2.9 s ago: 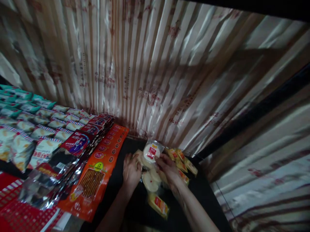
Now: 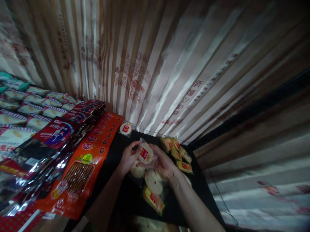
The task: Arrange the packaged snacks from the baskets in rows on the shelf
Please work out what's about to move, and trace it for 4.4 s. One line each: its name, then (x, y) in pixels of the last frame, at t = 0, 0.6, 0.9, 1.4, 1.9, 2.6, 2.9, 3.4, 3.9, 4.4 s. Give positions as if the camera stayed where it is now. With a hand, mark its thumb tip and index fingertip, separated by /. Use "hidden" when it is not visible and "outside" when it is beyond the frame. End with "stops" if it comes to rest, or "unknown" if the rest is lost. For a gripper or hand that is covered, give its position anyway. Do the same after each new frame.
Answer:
round white cake packet with red label: (145, 154) (130, 139) (125, 135) (121, 133) (121, 131) stops
round white cake packet with red label: hidden hidden hidden hidden hidden hidden (141, 155) (140, 152) (141, 151) (132, 143)
left hand: (142, 149)/(141, 144) (127, 140)/(126, 142) (123, 142)/(119, 138) (123, 144)/(122, 136) (124, 144)/(125, 136) (125, 143)/(126, 135) (126, 144)/(129, 139) (134, 150)/(137, 147) (135, 150)/(139, 143) (126, 142)/(127, 140)
right hand: (149, 146)/(144, 148) (137, 142)/(138, 142) (131, 136)/(132, 139) (129, 134)/(130, 135) (130, 134)/(130, 134) (131, 132)/(131, 132) (135, 136)/(135, 134) (143, 160)/(141, 150) (139, 148)/(138, 148) (141, 139)/(138, 143)

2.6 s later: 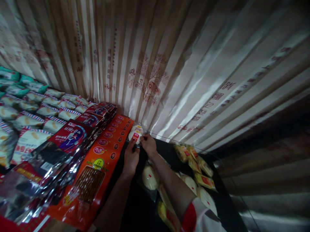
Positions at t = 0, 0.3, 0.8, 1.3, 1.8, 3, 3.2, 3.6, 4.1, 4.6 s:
round white cake packet with red label: hidden (154, 164) (153, 160) (155, 160) (145, 150) (133, 141) stops
left hand: (136, 149)/(137, 140) (137, 150)/(141, 145) (146, 158)/(149, 154) (147, 157)/(151, 150) (138, 149)/(139, 146) (134, 152)/(135, 144) (134, 151)/(135, 144) (135, 151)/(136, 142) (135, 151)/(137, 142) (135, 153)/(139, 146)
right hand: (142, 137)/(142, 137) (146, 142)/(147, 139) (156, 170)/(153, 158) (153, 157)/(151, 156) (156, 147)/(151, 151) (139, 141)/(139, 139) (140, 141)/(142, 137) (141, 140)/(142, 136) (145, 151)/(145, 145) (145, 195)/(145, 173)

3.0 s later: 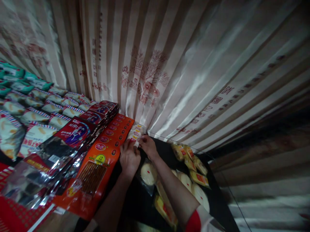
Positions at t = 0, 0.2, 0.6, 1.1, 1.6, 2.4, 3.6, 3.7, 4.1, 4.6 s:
round white cake packet with red label: (149, 173) (149, 173) (149, 173) (149, 173) (145, 172) (147, 164) (137, 148) (136, 146) (135, 143) (135, 143)
right hand: (139, 139)/(139, 138) (140, 140)/(141, 136) (141, 139)/(142, 134) (144, 148)/(144, 143) (144, 189)/(144, 169) (151, 169)/(147, 165) (141, 148)/(142, 147) (139, 148)/(140, 147) (138, 145)/(139, 145) (138, 145)/(139, 143)

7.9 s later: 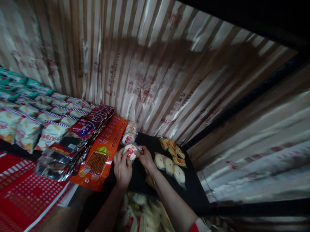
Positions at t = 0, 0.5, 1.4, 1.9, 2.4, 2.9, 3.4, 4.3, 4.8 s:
round white cake packet with red label: (130, 152) (127, 145) stops
round white cake packet with red label: (179, 175) (179, 175) (179, 175) (179, 175) (179, 175) (180, 173) (170, 179) (130, 160) (125, 151)
left hand: (127, 158)/(130, 152) (127, 153)/(129, 145) (128, 152)/(129, 144) (128, 151)/(129, 145) (134, 158)/(138, 154) (134, 176)/(140, 174) (141, 186)/(141, 176) (124, 167)/(122, 156) (125, 163)/(129, 152)
right hand: (134, 151)/(137, 149) (132, 144)/(133, 143) (132, 143)/(133, 140) (139, 148)/(140, 143) (169, 177)/(169, 170) (183, 182)/(177, 176) (181, 171)/(176, 171) unknown

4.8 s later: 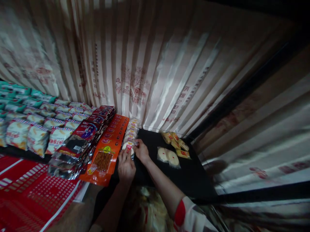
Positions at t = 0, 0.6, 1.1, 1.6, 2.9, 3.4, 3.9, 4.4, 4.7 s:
round white cake packet with red label: hidden hidden hidden hidden (158, 213) (146, 202) (144, 209) (131, 175) (128, 161)
left hand: (129, 160)/(132, 149) (129, 158)/(130, 149) (129, 157)/(130, 148) (131, 164)/(137, 159) (142, 214)/(143, 203) (141, 214)/(141, 203) (135, 206)/(143, 201) (129, 188)/(133, 175) (127, 174)/(129, 161)
right hand: (134, 147)/(134, 143) (133, 145)/(135, 139) (133, 145)/(135, 139) (150, 194)/(145, 188) (169, 212)/(166, 201) (156, 207)/(157, 198) (147, 208)/(143, 194) (136, 173)/(135, 173) (132, 162)/(132, 161)

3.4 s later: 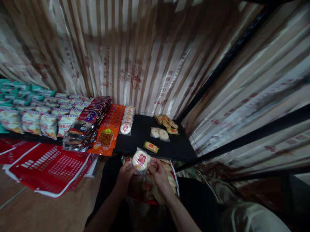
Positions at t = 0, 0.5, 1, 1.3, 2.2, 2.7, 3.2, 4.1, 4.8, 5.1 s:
round white cake packet with red label: (141, 160) (138, 161) (129, 144) (127, 137) (125, 131) stops
round white cake packet with red label: hidden hidden hidden hidden hidden hidden hidden (136, 176) (144, 183) (143, 174)
left hand: (137, 167)/(138, 163) (132, 161)/(138, 159) (128, 152)/(130, 143) (126, 146)/(127, 137) (127, 140)/(127, 134) (127, 137)/(127, 132) (129, 145)/(133, 142) (136, 184)/(137, 181) (136, 186)/(139, 185) (130, 176)/(133, 169)
right hand: (149, 163)/(150, 159) (141, 162)/(138, 154) (133, 144)/(133, 144) (130, 139)/(130, 138) (129, 134)/(131, 133) (129, 133)/(132, 131) (135, 150)/(133, 147) (145, 174)/(142, 171) (145, 173)/(142, 174) (145, 167)/(143, 165)

